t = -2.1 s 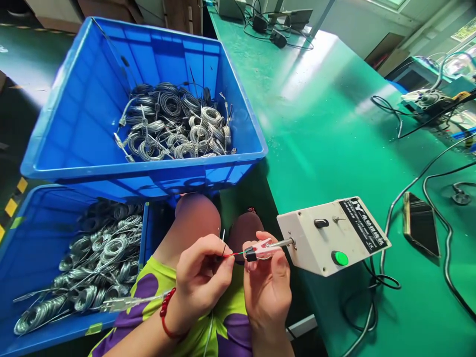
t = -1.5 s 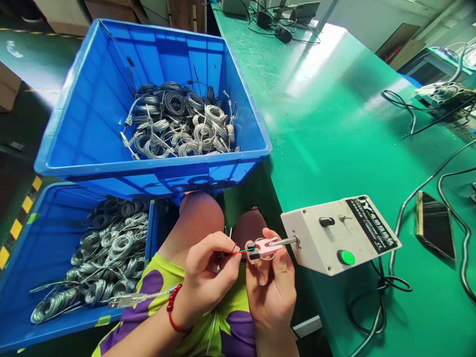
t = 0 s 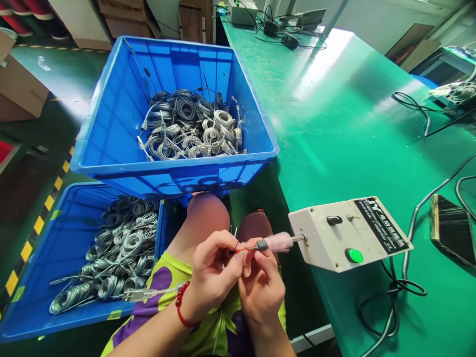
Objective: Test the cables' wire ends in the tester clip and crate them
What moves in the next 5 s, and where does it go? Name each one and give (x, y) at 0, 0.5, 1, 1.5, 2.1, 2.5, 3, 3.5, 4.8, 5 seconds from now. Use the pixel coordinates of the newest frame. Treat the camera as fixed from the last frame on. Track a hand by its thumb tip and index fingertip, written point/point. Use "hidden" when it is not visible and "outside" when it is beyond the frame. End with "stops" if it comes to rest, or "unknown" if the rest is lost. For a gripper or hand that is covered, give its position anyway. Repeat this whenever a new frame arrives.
coiled silver cable: (222, 262) (221, 273) (220, 280) (223, 277) (224, 262) (224, 256) (228, 258) (228, 260) (216, 254) (215, 254)
left hand: (244, 250)/(242, 256) (238, 264)/(241, 267) (241, 278)/(246, 284) (247, 276)/(248, 279) (244, 251)/(247, 256) (243, 246)/(246, 251) (249, 248)/(252, 251) (249, 251)/(253, 253) (229, 245)/(228, 244) (227, 245)/(224, 242)
right hand: (258, 250)/(250, 249) (246, 264)/(242, 258) (247, 262)/(243, 263) (261, 254)/(255, 241) (294, 243)/(269, 239) (294, 242)/(270, 229) (292, 241)/(271, 228) (254, 251)/(242, 228) (246, 244)/(234, 237) (242, 245)/(233, 234)

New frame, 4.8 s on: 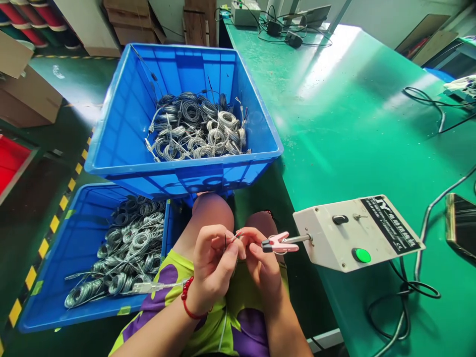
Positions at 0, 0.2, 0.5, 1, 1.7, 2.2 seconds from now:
coiled silver cable: (221, 252) (220, 251) (222, 271) (200, 272) (106, 286) hidden
left hand: (234, 243)/(233, 241) (232, 242)/(229, 240) (217, 235)/(217, 228) (197, 275)/(202, 237) (123, 264)/(120, 266) (147, 269)/(143, 268)
right hand: (251, 242)/(238, 235) (246, 243)/(237, 233) (226, 263)/(224, 235) (205, 265)/(208, 251) (172, 268)/(154, 277) (171, 270)/(153, 280)

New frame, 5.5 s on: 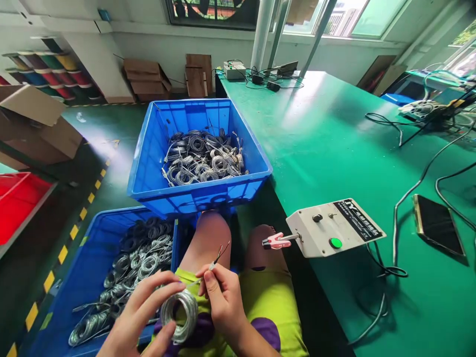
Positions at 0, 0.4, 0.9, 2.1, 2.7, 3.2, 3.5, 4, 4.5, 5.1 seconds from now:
coiled silver cable: (179, 314) (213, 283) (214, 307) (201, 278) (207, 268) (213, 263) (212, 263) (211, 265) (207, 271) (206, 275)
right hand: (204, 272)/(192, 282) (222, 268)/(210, 282) (263, 260)/(257, 259) (253, 256)/(250, 251) (294, 245)/(269, 239) (291, 242)/(273, 235) (291, 241)/(273, 233) (288, 244)/(269, 234) (270, 250)/(254, 249) (257, 267)/(253, 265)

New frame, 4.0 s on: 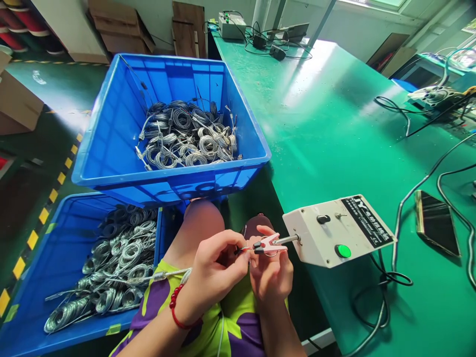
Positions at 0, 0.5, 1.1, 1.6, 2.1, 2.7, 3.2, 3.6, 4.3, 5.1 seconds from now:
coiled silver cable: (187, 275) (181, 282) (179, 288) (187, 274) (193, 268) (189, 272) (189, 274) (184, 277) (186, 277) (172, 282)
left hand: (247, 252)/(248, 255) (240, 255)/(239, 260) (236, 274)/(237, 279) (240, 251)/(241, 255) (245, 249)/(246, 254) (242, 252)/(245, 256) (241, 253)/(243, 255) (236, 255)/(236, 257) (240, 271)/(246, 277) (234, 263)/(239, 270)
right hand: (282, 246)/(260, 231) (260, 253)/(241, 249) (244, 274)/(240, 271) (290, 243)/(271, 228) (291, 242)/(271, 235) (276, 236)/(269, 255) (263, 237)/(264, 263) (264, 241)/(260, 244) (249, 270)/(248, 265) (245, 270)/(235, 260)

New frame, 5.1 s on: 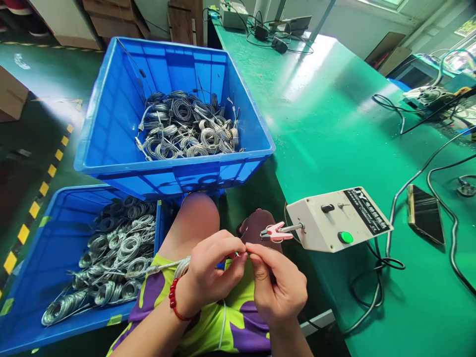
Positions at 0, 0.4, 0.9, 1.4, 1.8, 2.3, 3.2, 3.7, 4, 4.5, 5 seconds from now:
left hand: (242, 250)/(248, 256) (243, 254)/(253, 258) (245, 255)/(256, 259) (250, 273)/(260, 284) (250, 274)/(260, 287) (247, 273)/(258, 284) (248, 266)/(254, 280) (247, 267)/(254, 281) (238, 263)/(246, 277) (245, 266)/(252, 281) (246, 265)/(252, 281)
right hand: (252, 257)/(244, 246) (252, 257)/(249, 253) (258, 261)/(252, 259) (264, 289)/(275, 290) (262, 282)/(283, 299) (272, 292)/(268, 320) (263, 277)/(280, 291) (260, 281)/(270, 304) (272, 280)/(276, 306) (264, 278)/(273, 287) (261, 276)/(273, 286)

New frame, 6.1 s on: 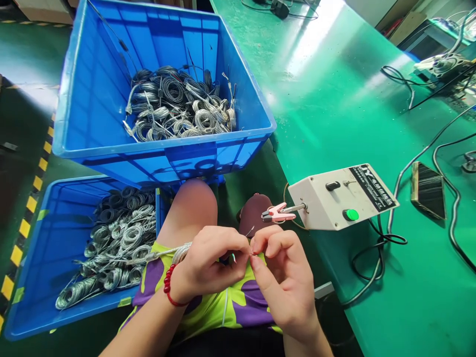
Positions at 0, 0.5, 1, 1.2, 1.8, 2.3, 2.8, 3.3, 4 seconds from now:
left hand: (243, 246)/(248, 259) (244, 246)/(249, 259) (254, 254)/(253, 261) (258, 257)/(252, 262) (251, 253)/(252, 261) stops
right hand: (257, 256)/(266, 259) (260, 254)/(272, 260) (267, 264)/(263, 286) (267, 263)/(257, 286) (263, 256)/(271, 261) (263, 255)/(278, 266) (263, 255)/(276, 266) (258, 264)/(271, 275) (263, 265)/(267, 281)

